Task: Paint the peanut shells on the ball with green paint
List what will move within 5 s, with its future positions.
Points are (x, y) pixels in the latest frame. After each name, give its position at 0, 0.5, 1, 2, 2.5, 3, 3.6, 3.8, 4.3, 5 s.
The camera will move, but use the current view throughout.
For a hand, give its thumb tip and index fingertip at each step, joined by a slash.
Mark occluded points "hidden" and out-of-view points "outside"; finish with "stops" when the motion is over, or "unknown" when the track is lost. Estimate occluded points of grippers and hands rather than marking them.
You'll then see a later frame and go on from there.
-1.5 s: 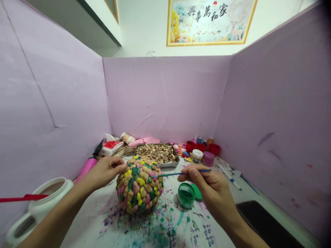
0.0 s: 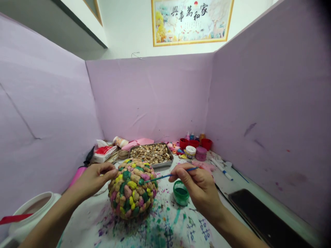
thin blue paintbrush: (171, 175) (173, 177) (173, 177) (179, 175) (184, 177) (189, 164) (174, 181) (172, 183) (173, 186) (167, 190)
right hand: (177, 169)/(170, 179) (176, 171)/(170, 182) (176, 171)/(171, 182) (183, 170)/(175, 179) (181, 168)/(189, 182) (196, 154)/(191, 160) (177, 178)/(171, 185) (176, 182)/(169, 185) (175, 187)/(169, 190) (171, 192)/(164, 196)

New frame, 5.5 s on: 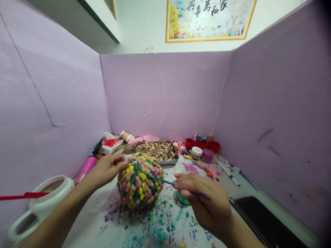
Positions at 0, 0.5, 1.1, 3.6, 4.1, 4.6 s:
thin blue paintbrush: (180, 187) (183, 176) (184, 178) (184, 177) stops
right hand: (183, 189)/(174, 191) (186, 176)/(179, 180) (186, 177)/(179, 181) (186, 175)/(180, 180) (187, 174)/(180, 180) (191, 174)/(183, 178)

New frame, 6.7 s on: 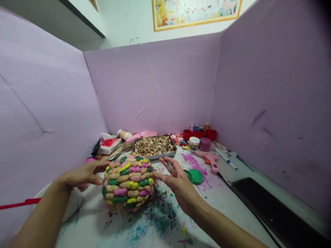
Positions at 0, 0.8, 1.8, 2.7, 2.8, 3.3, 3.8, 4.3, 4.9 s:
ball covered in colorful peanut shells: (129, 183) (138, 176) (138, 177) (139, 178) (141, 178) (140, 178) (141, 176) stops
thin blue paintbrush: (169, 165) (167, 163) (169, 160) (183, 169) (185, 170) (185, 169) (184, 169) (184, 167) (188, 167)
left hand: (106, 183)/(121, 166) (118, 173)/(124, 160) (127, 161)/(120, 168) (130, 158)/(122, 168) (131, 158)/(124, 167) (133, 157)/(125, 166) (135, 154)/(127, 163) (136, 153)/(127, 164) (137, 153)/(125, 165)
right hand: (161, 178)/(164, 159) (165, 179)/(167, 159) (163, 172)/(167, 156) (179, 166)/(186, 173) (181, 165)/(187, 173) (181, 161)/(187, 173) (181, 163)/(188, 174) (182, 161)/(187, 173) (185, 160)/(189, 172)

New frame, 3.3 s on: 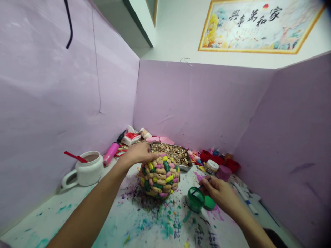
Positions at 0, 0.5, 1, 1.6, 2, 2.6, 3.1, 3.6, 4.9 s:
thin blue paintbrush: (202, 186) (201, 186) (201, 184) (204, 186) (206, 186) (218, 174) (195, 177) (196, 179) (195, 183)
left hand: (159, 155)/(148, 160) (161, 153)/(150, 158) (162, 153)/(150, 159) (162, 153)/(148, 160) (162, 153)/(148, 160) (165, 153)/(151, 160) stops
right hand: (200, 177)/(202, 191) (199, 179)/(203, 192) (200, 178)/(202, 191) (203, 177)/(205, 191) (202, 178)/(206, 192) (234, 165)/(225, 171) (208, 175)/(199, 177) (207, 176)/(199, 179) (203, 184)/(194, 183)

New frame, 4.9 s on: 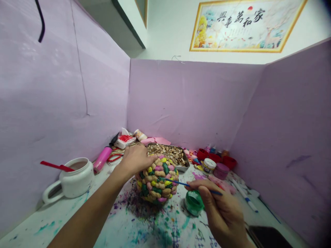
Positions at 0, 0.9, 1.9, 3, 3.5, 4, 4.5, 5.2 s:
thin blue paintbrush: (192, 186) (201, 184) (205, 188) (203, 178) (201, 176) (206, 178) stops
right hand: (201, 187)/(191, 187) (208, 182)/(199, 186) (202, 176)/(209, 193) (213, 172)/(203, 177) (214, 173)/(205, 176) (217, 176)/(207, 180) (214, 175)/(203, 179) (214, 174)/(203, 178)

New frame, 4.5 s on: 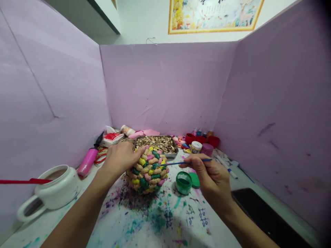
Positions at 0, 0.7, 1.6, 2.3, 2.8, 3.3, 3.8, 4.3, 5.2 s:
thin blue paintbrush: (185, 163) (186, 162) (185, 161) (187, 162) (190, 168) (195, 155) (186, 159) (184, 161) (187, 165)
right hand: (192, 157)/(184, 163) (193, 156)/(184, 162) (192, 156)/(184, 162) (193, 156)/(186, 163) (189, 161)/(195, 173) (204, 144)/(197, 152) (193, 152)/(186, 158) (190, 154)/(183, 161) (194, 158)/(186, 166)

